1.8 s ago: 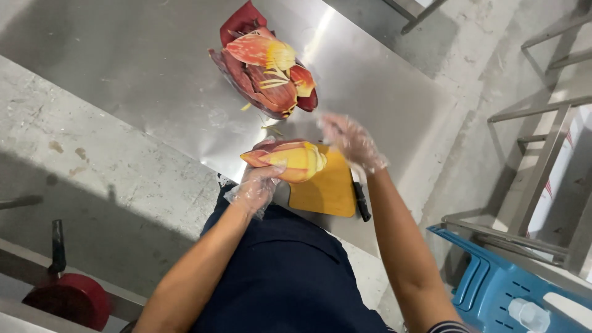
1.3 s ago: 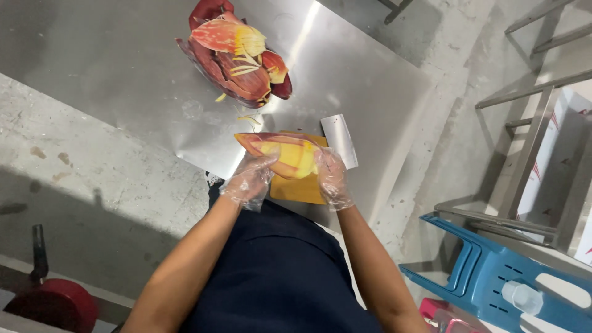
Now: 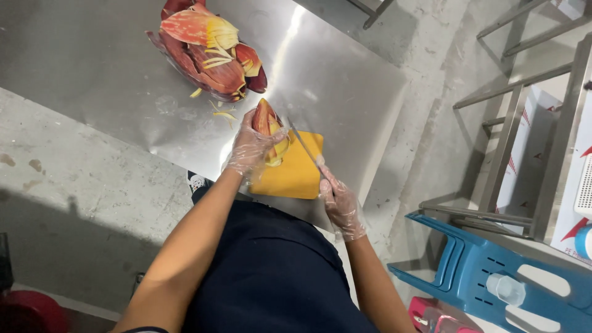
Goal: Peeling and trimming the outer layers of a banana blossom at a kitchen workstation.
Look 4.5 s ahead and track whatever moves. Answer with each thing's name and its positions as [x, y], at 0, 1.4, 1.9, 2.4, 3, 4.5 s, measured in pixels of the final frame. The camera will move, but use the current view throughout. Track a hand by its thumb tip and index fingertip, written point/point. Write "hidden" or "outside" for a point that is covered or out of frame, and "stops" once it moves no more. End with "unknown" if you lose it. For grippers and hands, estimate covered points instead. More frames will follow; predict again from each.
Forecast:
banana blossom: [269, 131] [297, 153] [265, 144] [252, 145] [249, 139] [196, 150]
cleaver with black handle: [306, 150] [313, 137] [360, 132] [321, 134] stops
long pink-red bract: hidden hidden hidden [255, 126] [252, 124] [198, 64]
left hand: [285, 134]/[261, 108] [310, 166]/[299, 134] [265, 142]/[253, 123] [239, 139]/[235, 123] [247, 128]/[235, 114] [140, 137]/[177, 123]
right hand: [325, 181]/[322, 165] [322, 164]/[322, 149] [347, 165]/[350, 155] [298, 157]/[313, 132] [279, 140]/[282, 122] [231, 80]/[240, 38]

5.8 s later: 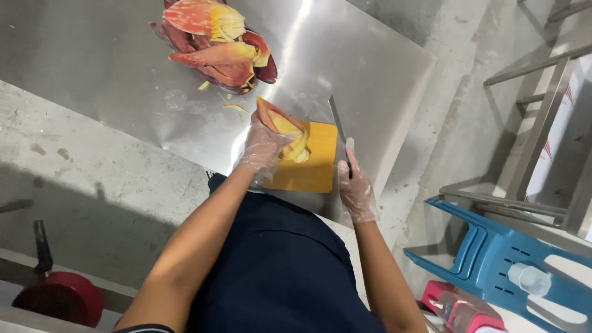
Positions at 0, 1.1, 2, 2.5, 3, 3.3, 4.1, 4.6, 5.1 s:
banana blossom: [284, 132] [289, 125] [312, 142] [285, 137] [275, 134] [279, 127] [290, 131] [294, 127] [296, 127]
cleaver with black handle: [339, 128] [307, 155] [340, 95] [338, 127] [303, 165] [307, 160] [317, 151] stops
left hand: [297, 135]/[268, 108] [304, 135]/[280, 104] [323, 160]/[309, 120] [295, 148]/[277, 113] [266, 110]/[260, 108] [276, 115]/[271, 106] [290, 119]/[282, 108] [298, 119]/[292, 105] [311, 138]/[288, 102]
right hand: [340, 165]/[347, 146] [318, 191]/[322, 171] [348, 136]/[350, 123] [337, 159]/[342, 146] [324, 198]/[322, 182] [321, 199]/[319, 183] [331, 181]/[331, 165] [335, 180]/[335, 167] [331, 184]/[332, 169]

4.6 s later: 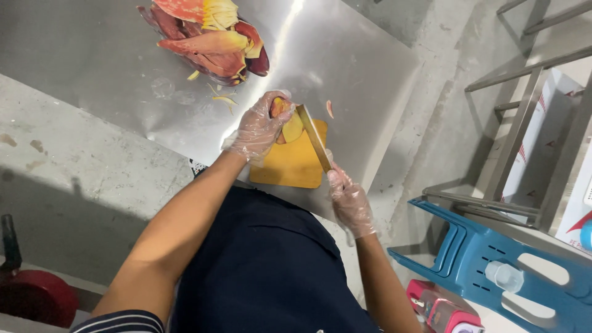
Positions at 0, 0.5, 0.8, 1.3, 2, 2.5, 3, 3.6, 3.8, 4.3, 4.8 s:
banana blossom: [287, 120] [289, 121] [294, 122] [300, 126] [285, 113] [295, 120] [295, 124] [289, 124] [286, 123] stops
cleaver with black handle: [315, 142] [313, 142] [317, 140] [329, 148] [345, 130] [340, 120] stops
pale pink-yellow bract pieces: hidden hidden hidden hidden hidden hidden hidden [311, 114] [310, 113] [303, 98] [301, 99]
left hand: [292, 112]/[286, 99] [304, 132]/[281, 96] [306, 137]/[290, 101] [298, 146]/[303, 106] [293, 129]/[278, 93] [296, 145]/[294, 103] [303, 145]/[296, 102] [291, 148]/[297, 115] [291, 145]/[298, 110] [289, 116]/[286, 105] [288, 123]/[284, 106]
right hand: [327, 174]/[327, 162] [323, 178]/[325, 163] [332, 174]/[332, 163] [347, 176]/[345, 171] [339, 160]/[345, 147] [296, 124]/[303, 104] [305, 121]/[302, 110] [311, 118]/[306, 112] [312, 112]/[307, 109] [291, 138]/[305, 112] [308, 123]/[305, 116]

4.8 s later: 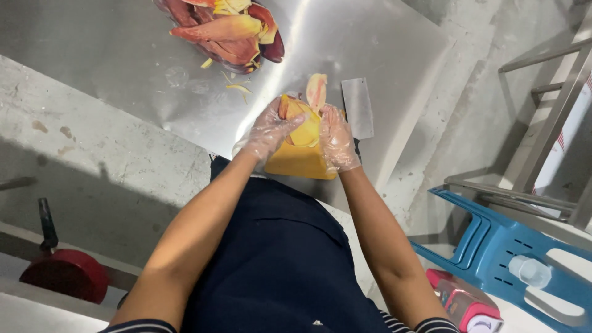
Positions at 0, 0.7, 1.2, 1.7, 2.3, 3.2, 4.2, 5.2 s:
banana blossom: [300, 122] [290, 117] [286, 117] [288, 117] [295, 120] [288, 113] [286, 103] [274, 109]
pale pink-yellow bract pieces: [316, 93] [296, 97] [302, 93] [305, 90] [306, 99] [327, 102] [324, 103] [306, 87]
left hand: [303, 119]/[299, 101] [305, 119]/[291, 103] [295, 118]/[290, 96] [296, 119]/[291, 96] [305, 118]/[290, 97] [284, 96]/[276, 83] [302, 96]/[272, 83] [283, 106]/[273, 83]
right hand: [323, 118]/[321, 111] [313, 113]/[313, 109] [303, 117]/[306, 101] [312, 109]/[318, 102] [316, 126]/[309, 96] [318, 113]/[324, 96] [316, 105]/[317, 94] [294, 98]/[298, 85]

